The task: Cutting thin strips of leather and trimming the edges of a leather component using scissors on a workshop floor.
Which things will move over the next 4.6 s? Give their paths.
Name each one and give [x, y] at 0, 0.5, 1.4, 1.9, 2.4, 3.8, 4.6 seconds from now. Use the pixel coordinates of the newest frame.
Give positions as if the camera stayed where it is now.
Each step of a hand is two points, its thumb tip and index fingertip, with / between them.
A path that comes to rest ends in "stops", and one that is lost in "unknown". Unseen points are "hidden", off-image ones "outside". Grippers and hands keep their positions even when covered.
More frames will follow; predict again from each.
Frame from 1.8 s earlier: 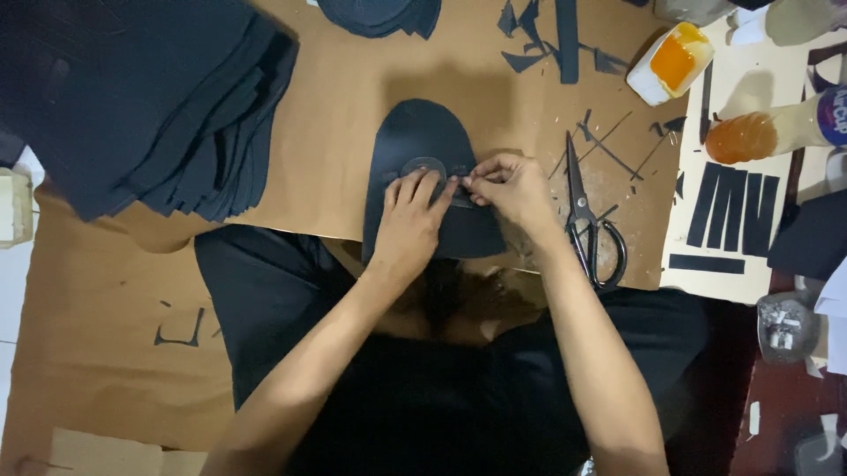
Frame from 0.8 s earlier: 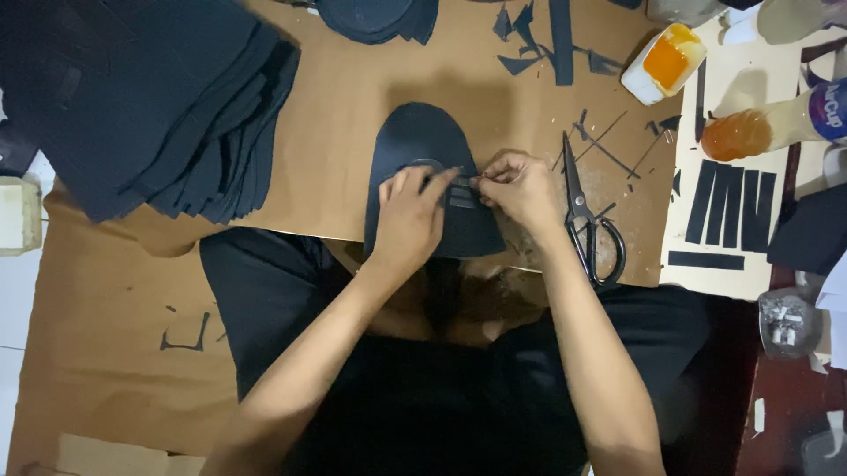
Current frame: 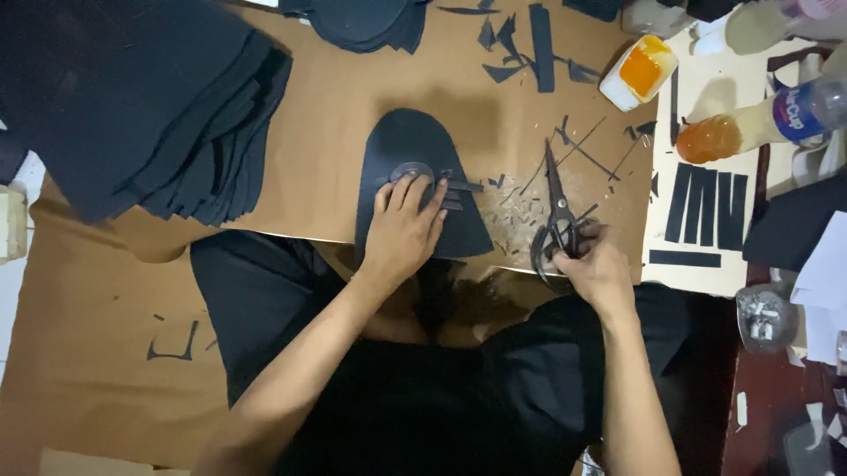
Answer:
black metal scissors: [561, 212] [503, 266] [481, 257] [483, 259] [566, 211] stops
short thin black leather strip: [464, 186] [464, 187] [466, 185] [466, 185] [471, 186] [463, 194] [446, 161]
left hand: [443, 211]/[447, 183] [441, 209]/[448, 182] [439, 208]/[449, 183] [440, 210]/[448, 183] [455, 210]/[456, 175] [458, 206]/[454, 199] [439, 158]/[440, 156]
right hand: [552, 255]/[586, 237] [494, 278]/[499, 301] [459, 264]/[481, 292] [462, 255]/[483, 289] [554, 246]/[593, 238] [471, 193]/[479, 178] [477, 157]/[486, 152]

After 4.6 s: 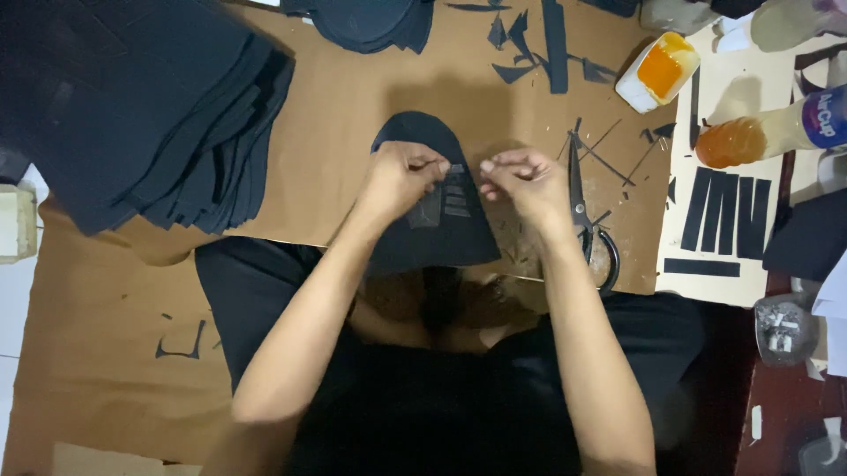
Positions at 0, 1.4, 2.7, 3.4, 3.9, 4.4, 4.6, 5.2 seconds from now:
black metal scissors: [580, 214] [580, 214] [580, 214] [576, 217] [469, 265] [451, 261] [450, 257] [448, 253]
left hand: [445, 165]/[447, 162] [441, 168]/[438, 174] stops
right hand: [485, 164]/[494, 159] [472, 177]/[477, 175] [455, 171]/[474, 174] [564, 264]/[592, 259] [475, 275]/[449, 306] [454, 269]/[433, 310] [449, 264]/[429, 298] [438, 262]/[429, 301]

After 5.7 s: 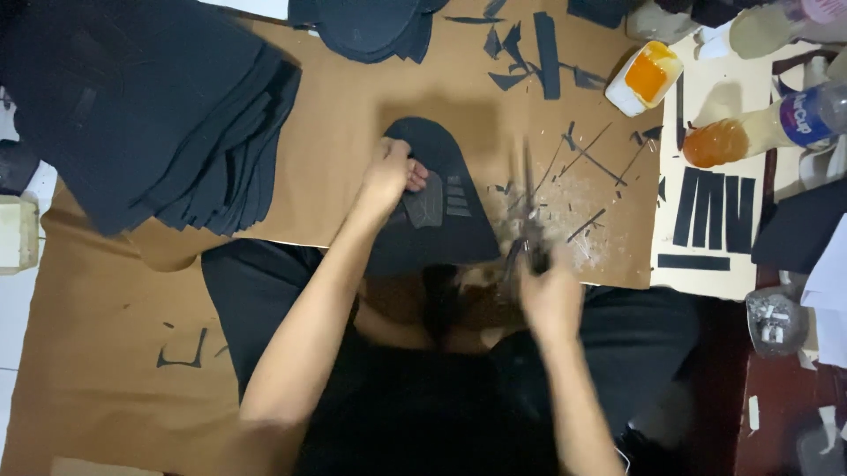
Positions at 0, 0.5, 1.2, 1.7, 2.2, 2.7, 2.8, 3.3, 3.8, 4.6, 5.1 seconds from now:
black metal scissors: [529, 218] [552, 195] stops
short thin black leather strip: hidden hidden hidden hidden hidden [394, 110] [390, 110] [352, 173] [358, 132] [432, 251] hidden
left hand: [414, 155]/[426, 173] [441, 176]/[411, 150] [436, 178]/[413, 158] [424, 180]/[421, 155] [415, 193]/[423, 167] [405, 157]/[392, 113] [405, 152]/[387, 110] [357, 186]/[346, 177] [394, 188]/[354, 139] [411, 260]/[427, 248] [394, 234]/[352, 204]
right hand: [517, 253]/[536, 248] [550, 224]/[596, 208] [454, 183]/[473, 190] [453, 217]/[479, 207] [443, 184]/[476, 179] [446, 227]/[502, 185] [444, 227]/[489, 189] [479, 183]/[506, 135] [432, 185]/[451, 153] [437, 252]/[467, 203] [459, 320]/[460, 299]

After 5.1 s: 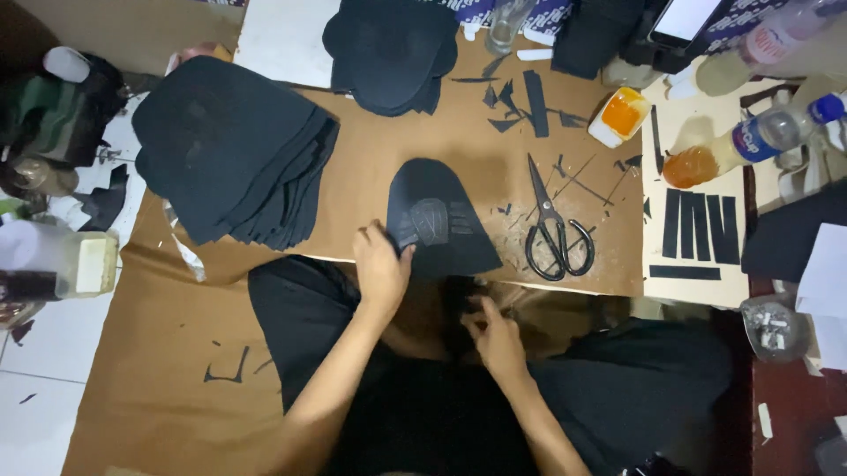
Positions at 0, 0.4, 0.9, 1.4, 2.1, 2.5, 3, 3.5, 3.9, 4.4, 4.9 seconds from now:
black metal scissors: [547, 210] [547, 210] [547, 210] [547, 210] [547, 210] [547, 210] [547, 210] [547, 210] [549, 211] [604, 232] [569, 216]
rounded black leather piece: [434, 222] [431, 220] [426, 240] [219, 108] [215, 135] stops
rounded black leather piece: [390, 45] [390, 45] [390, 45] [390, 45] [390, 45] [393, 41] [436, 98] [437, 196] [432, 197] [437, 201] [437, 192]
left hand: [412, 248]/[378, 223] [413, 251]/[404, 231] [412, 249]/[399, 223] [200, 157]/[137, 141] [379, 103]/[376, 137] [387, 74]/[341, 60] [429, 147]/[388, 117] [390, 219]/[376, 202] [385, 227]/[371, 205] [408, 239]/[384, 220] [389, 219]/[365, 202]
right hand: [470, 322]/[471, 304] [459, 329]/[469, 317] [464, 351]/[479, 333] [465, 338]/[474, 334] [474, 341]/[468, 321] [508, 340]/[500, 332] [583, 310]/[575, 309] [636, 279]/[638, 268] [555, 259]/[574, 238] [580, 267]/[595, 254] [564, 247]/[583, 233]

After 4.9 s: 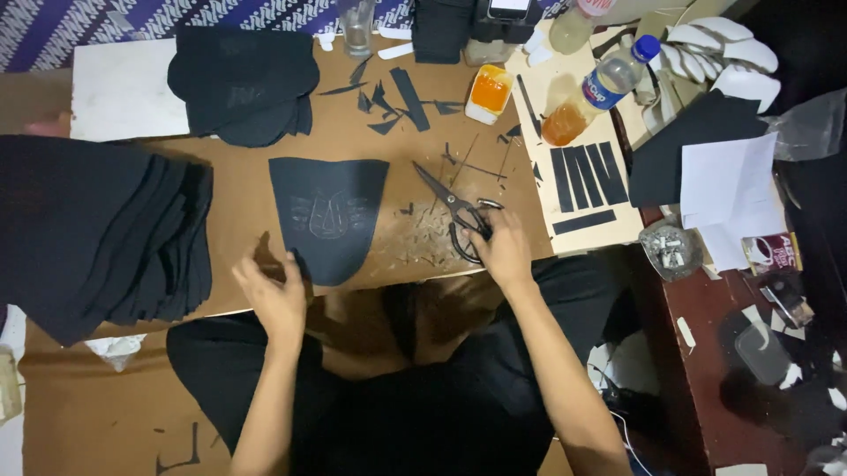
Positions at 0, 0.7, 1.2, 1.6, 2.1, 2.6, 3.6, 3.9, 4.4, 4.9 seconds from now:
black metal scissors: [455, 205] [444, 208] [444, 208] [444, 208] [444, 208] [444, 208] [453, 207] [476, 238] [422, 321] [422, 315]
wide black leather strip: [561, 180] [560, 172] [555, 171] [417, 260] [401, 255] [429, 261] [396, 249] [382, 214] [396, 218] [406, 228]
left hand: [285, 255]/[252, 245] [264, 288]/[257, 272] [269, 285]/[260, 263] [420, 254]/[425, 244] [404, 239]/[403, 217] [398, 293]/[392, 262] [399, 266]/[394, 237] [386, 245]/[377, 212] [396, 251]/[400, 232] [408, 267]/[410, 228]
right hand: [466, 233]/[480, 215] [558, 198]/[569, 188] [565, 194]/[575, 183] [431, 283]/[443, 265] [416, 294]/[437, 279] [464, 235]/[487, 216] [465, 248]/[479, 211] [450, 277]/[456, 261] [417, 358]/[406, 351] [419, 354]/[411, 355]

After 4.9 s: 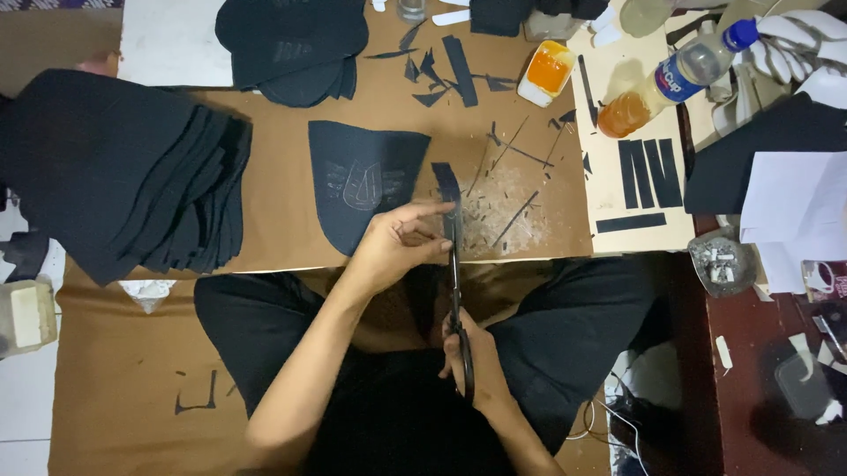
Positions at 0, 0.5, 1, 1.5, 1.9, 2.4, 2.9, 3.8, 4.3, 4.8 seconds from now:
wide black leather strip: [451, 206] [448, 205] [447, 207] [444, 203] [443, 203] [440, 202] [448, 210] [454, 213] [460, 224] [459, 227]
left hand: [449, 248]/[456, 207] [449, 248]/[454, 207] [448, 250]/[452, 208] [442, 243]/[447, 199] [442, 247]/[446, 203] [443, 250]/[439, 186] [442, 244]/[447, 195] [445, 220]/[450, 182] [453, 241]/[455, 197] [457, 242]/[456, 186]
right hand: [451, 338]/[439, 337] [451, 342]/[438, 341] [446, 341]/[442, 350] [442, 343]/[439, 354] [439, 338]/[442, 350] [437, 341]/[442, 355] [448, 342]/[447, 349] stops

